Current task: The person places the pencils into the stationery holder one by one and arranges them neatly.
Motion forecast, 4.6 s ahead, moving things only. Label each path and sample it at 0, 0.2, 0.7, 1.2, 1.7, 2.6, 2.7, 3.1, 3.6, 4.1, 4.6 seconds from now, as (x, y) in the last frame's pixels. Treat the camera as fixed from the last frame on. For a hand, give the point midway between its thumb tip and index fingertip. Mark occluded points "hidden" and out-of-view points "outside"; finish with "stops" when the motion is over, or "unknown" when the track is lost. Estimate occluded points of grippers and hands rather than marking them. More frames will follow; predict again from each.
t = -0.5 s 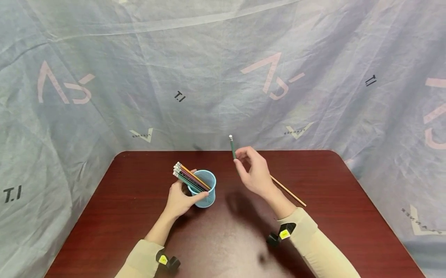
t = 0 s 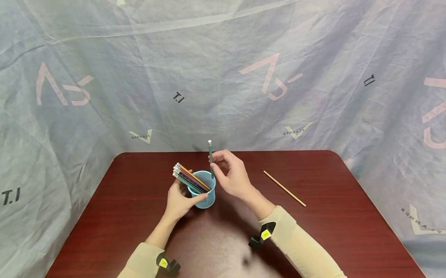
green pencil: (211, 160) (207, 162) (202, 169) (197, 175) (197, 171) hidden hidden hidden hidden hidden hidden
yellow pencil: (284, 188) (284, 188) (284, 188) (284, 188) (284, 188) (283, 188) (284, 188) (283, 187) (276, 168) (256, 152) (230, 145)
right hand: (213, 162) (209, 164) (205, 171) (202, 177) (215, 167) (282, 182) (283, 184) (283, 185) (278, 167) (259, 153) (232, 144)

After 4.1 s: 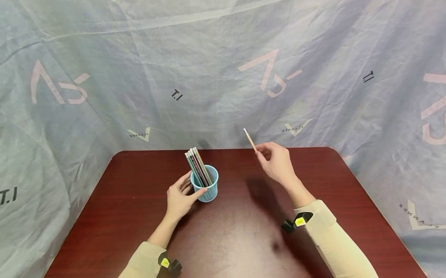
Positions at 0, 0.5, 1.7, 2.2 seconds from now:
yellow pencil: (255, 149) (229, 142) (203, 163) (202, 166)
right hand: (258, 150) (231, 141) (205, 165) (205, 167)

